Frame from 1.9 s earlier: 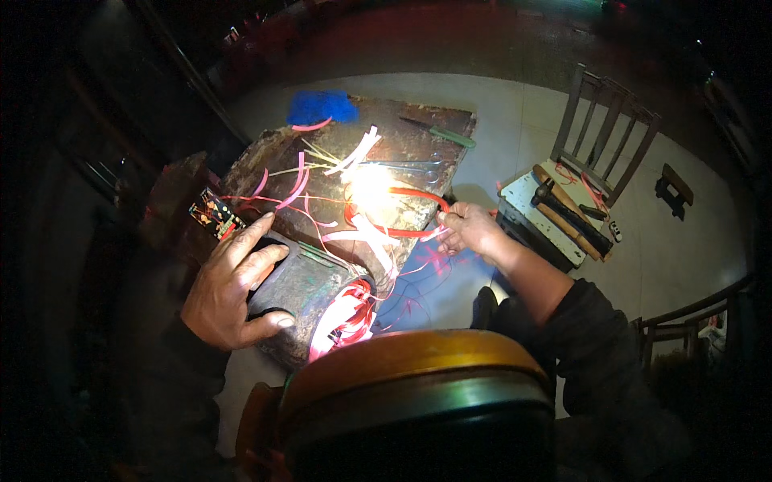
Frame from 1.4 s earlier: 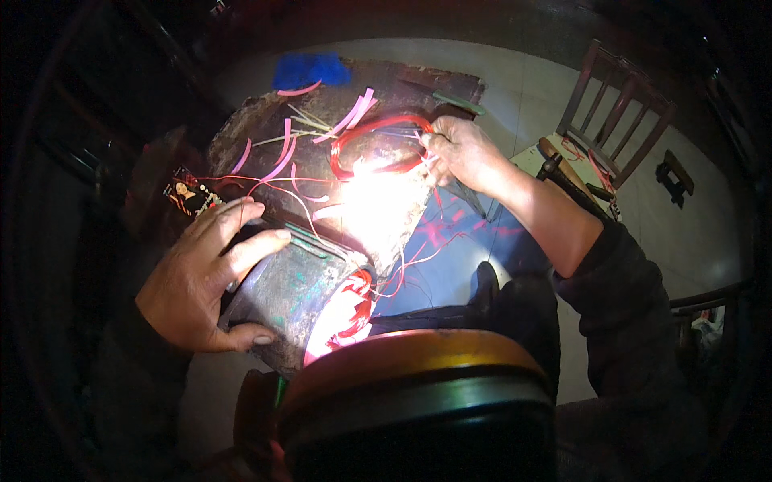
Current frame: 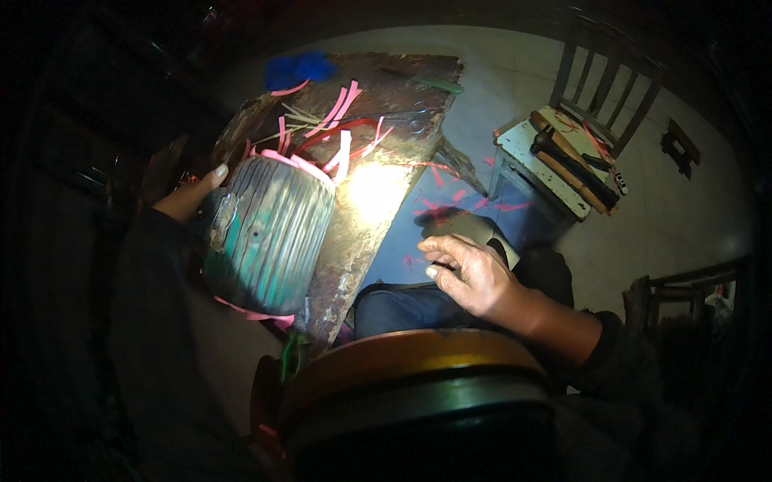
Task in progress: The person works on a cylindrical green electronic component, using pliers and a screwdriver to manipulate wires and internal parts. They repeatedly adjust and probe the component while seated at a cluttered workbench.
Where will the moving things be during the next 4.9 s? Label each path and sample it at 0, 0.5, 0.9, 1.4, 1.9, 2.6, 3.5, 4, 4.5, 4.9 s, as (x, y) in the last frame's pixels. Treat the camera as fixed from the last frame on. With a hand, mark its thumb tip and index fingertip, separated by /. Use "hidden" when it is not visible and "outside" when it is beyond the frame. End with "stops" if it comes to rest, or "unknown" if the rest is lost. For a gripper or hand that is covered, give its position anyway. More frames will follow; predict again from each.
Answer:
green cylindrical motor housing: (271, 235) (270, 224) (268, 229) (272, 224) (271, 227) (277, 234) (306, 218) (295, 219) (301, 219) (304, 219)
green-handled pliers: (294, 349) (294, 349) (304, 339) (347, 319) (411, 211) (386, 183) (376, 187) (376, 183) (376, 180) (386, 177)
left hand: (221, 166)/(228, 174) (198, 184)/(221, 181) (210, 217)/(204, 180) (213, 200)/(204, 177) (212, 203)/(202, 182) (215, 202)/(197, 191) (270, 147)/(241, 152) (258, 156)/(231, 151) (278, 141)/(239, 128) (337, 274)/(243, 248)
right hand: (432, 273)/(425, 248) (314, 370)/(294, 352) (327, 351)/(323, 347) (398, 319)/(379, 311) (429, 177)/(420, 167) (398, 128)/(399, 132) (397, 210)/(383, 188) (409, 196)/(395, 183) (418, 199)/(404, 175) (442, 301)/(436, 286)

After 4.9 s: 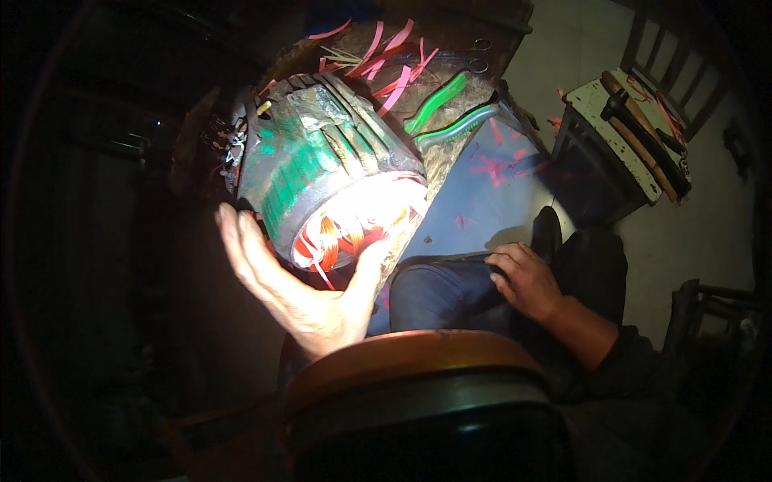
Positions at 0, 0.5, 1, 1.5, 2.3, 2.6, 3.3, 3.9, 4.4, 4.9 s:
green cylindrical motor housing: (328, 166) (328, 163) (325, 171) (333, 169) (352, 173) (320, 187) (309, 196) (309, 197) (334, 166) (347, 158)
left hand: (372, 239)/(242, 207) (349, 232)/(265, 211) (351, 235)/(274, 209) (423, 270)/(375, 218) (408, 266)/(372, 221) (391, 266)/(343, 221) (391, 270)/(343, 232) (401, 269)/(359, 245) (427, 255)/(387, 234) (431, 248)/(389, 218)
right hand: (496, 275)/(490, 257) (493, 286)/(491, 272) (499, 285)/(499, 277) (506, 294)/(507, 282) (505, 296)/(505, 284) (553, 237)/(549, 221) (655, 156)/(661, 143) (656, 152)/(659, 147) unknown

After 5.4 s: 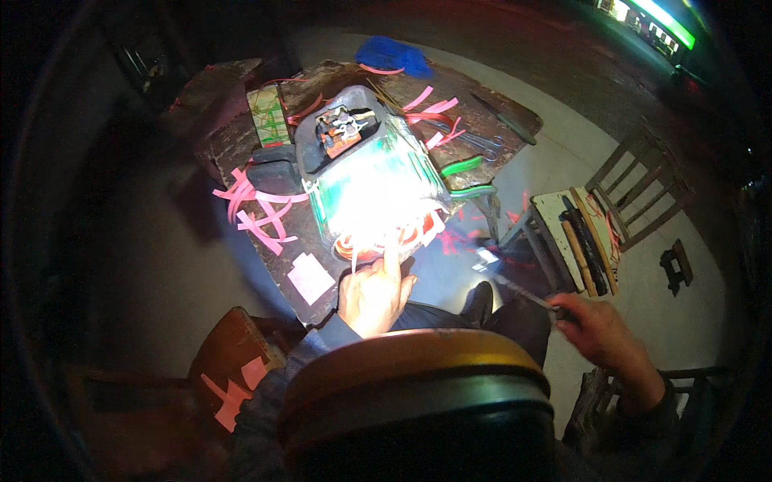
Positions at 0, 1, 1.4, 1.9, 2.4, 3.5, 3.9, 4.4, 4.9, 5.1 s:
black-handled screwdriver: (531, 296) (444, 277) (435, 277) (429, 308) (418, 269) (410, 258) (416, 271) (440, 299) (451, 294) (500, 325)
left hand: (411, 281)/(388, 235) (404, 282)/(392, 256) (402, 286)/(387, 236) (427, 310)/(440, 272) (408, 338)/(429, 311) (399, 183)/(382, 100) (395, 179)/(380, 99) (395, 179)/(379, 101) (390, 177)/(383, 103) (388, 178)/(379, 107)
right hand: (560, 330)/(553, 303) (467, 323)/(462, 286) (456, 326)/(448, 286) (435, 342)/(434, 300) (420, 316)/(423, 270) (410, 301)/(415, 255) (417, 315)/(420, 270) (428, 324)/(431, 281) (442, 349)/(444, 308) (493, 352)/(497, 327)

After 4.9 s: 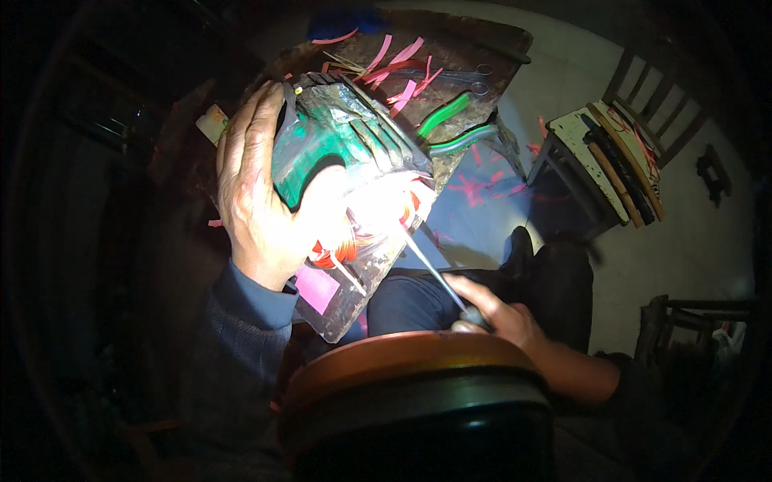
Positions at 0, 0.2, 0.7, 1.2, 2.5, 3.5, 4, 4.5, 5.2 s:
green cylindrical motor housing: (346, 163) (345, 165) (335, 174) (332, 162) (317, 131) (336, 157) (353, 159) stops
black-handled screwdriver: (444, 283) (525, 306) (634, 202) (619, 172) hidden hidden hidden hidden hidden
thin bamboo strip: hidden hidden hidden hidden (325, 60) (340, 11) (424, 271) (384, 236) (375, 238)
left hand: (330, 162)/(282, 86) (328, 165)/(280, 91) (289, 166)/(253, 100) (303, 179)/(257, 107) (364, 193)/(315, 111) (342, 174)/(295, 104) (323, 149)/(283, 94) stops
right hand: (463, 335)/(459, 286) (529, 321)/(530, 290) (631, 228)/(637, 211) (630, 207)/(634, 185) (363, 76)/(366, 76) (380, 20)/(374, 19) (463, 279)/(446, 248) (413, 252)/(404, 233) (411, 250)/(406, 235)

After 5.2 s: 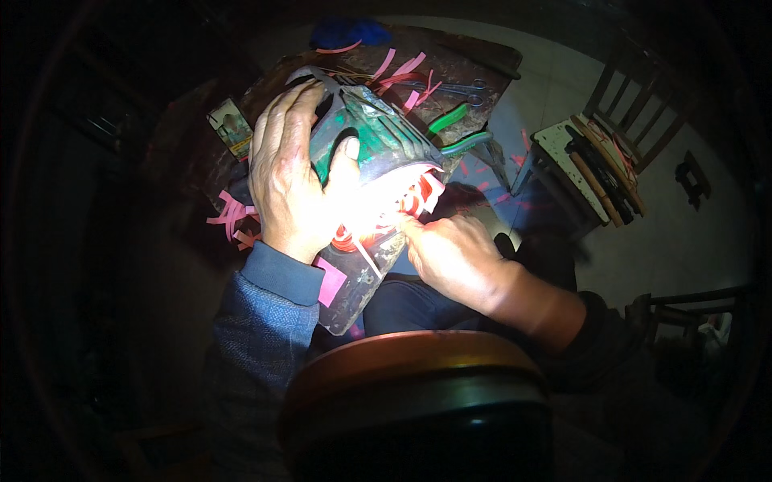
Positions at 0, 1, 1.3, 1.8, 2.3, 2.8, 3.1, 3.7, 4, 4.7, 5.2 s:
green cylindrical motor housing: (368, 157) (371, 157) (371, 156) (370, 154) (367, 160) (352, 157) stops
thin bamboo strip: (397, 219) (395, 218) (392, 218) (386, 215) (390, 212) (403, 224) (430, 257) (394, 258) (405, 260) (414, 265) (412, 266)
black-handled hammer: (602, 180) (602, 180) (602, 180) (602, 180) (602, 180) (602, 180) (602, 180) (599, 168) (599, 171) (595, 161) (520, 260)
left hand: (349, 140)/(319, 87) (352, 136)/(321, 85) (353, 135)/(320, 84) (351, 135)/(321, 85) (351, 140)/(321, 88) (327, 151)/(285, 85) (403, 348)/(400, 312) (397, 261)/(391, 226) (404, 264)/(397, 228) (416, 264)/(406, 227) (414, 267)/(399, 231)
right hand: (417, 241)/(411, 229) (418, 243)/(415, 228) (422, 236)/(420, 231) (412, 245)/(395, 209) (403, 241)/(399, 219) (398, 253)/(397, 224) (492, 281)/(491, 251) (598, 211)/(597, 199) (612, 202)/(618, 186) (603, 190)/(608, 183) (528, 260)/(533, 238)

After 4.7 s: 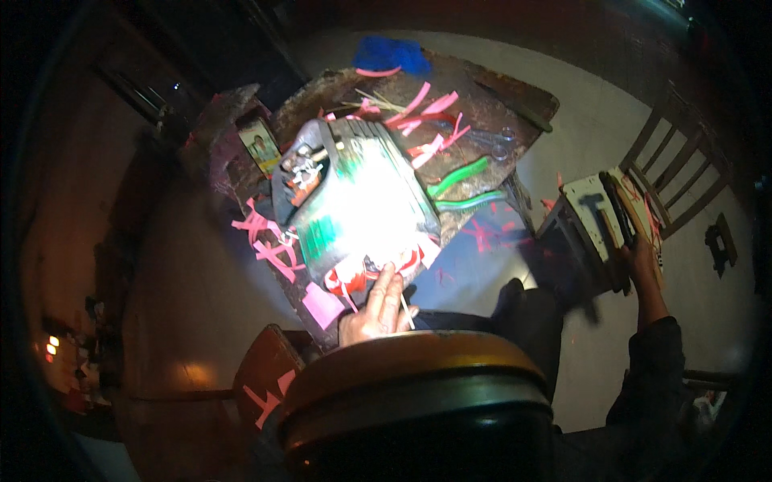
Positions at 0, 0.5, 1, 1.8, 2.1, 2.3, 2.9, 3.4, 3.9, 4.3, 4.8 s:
thin bamboo strip: (405, 310) (404, 309) (410, 311) (405, 302) (403, 296) (406, 301) hidden hidden hidden hidden (473, 268)
black-handled hammer: (622, 219) (510, 323) (465, 346) (467, 343) (493, 329) (566, 290) (634, 257) (622, 246) (610, 242) stops
left hand: (409, 308)/(403, 275) (408, 310)/(397, 276) (409, 307)/(400, 275) (410, 302)/(401, 270) (406, 302)/(398, 269) (410, 320)/(406, 281) (418, 301)/(397, 241) (412, 303)/(403, 252) (435, 317)/(421, 267) (413, 403)/(411, 379) (290, 406)/(286, 404)
right hand: (625, 250)/(632, 244) (521, 321)/(530, 302) (478, 333)/(497, 326) (481, 322)/(498, 320) (516, 319)/(521, 312) (564, 300)/(577, 286) (628, 273)/(634, 278) (618, 259)/(628, 257) (591, 203)/(594, 189) (519, 268)/(513, 255) (484, 328)/(475, 315)

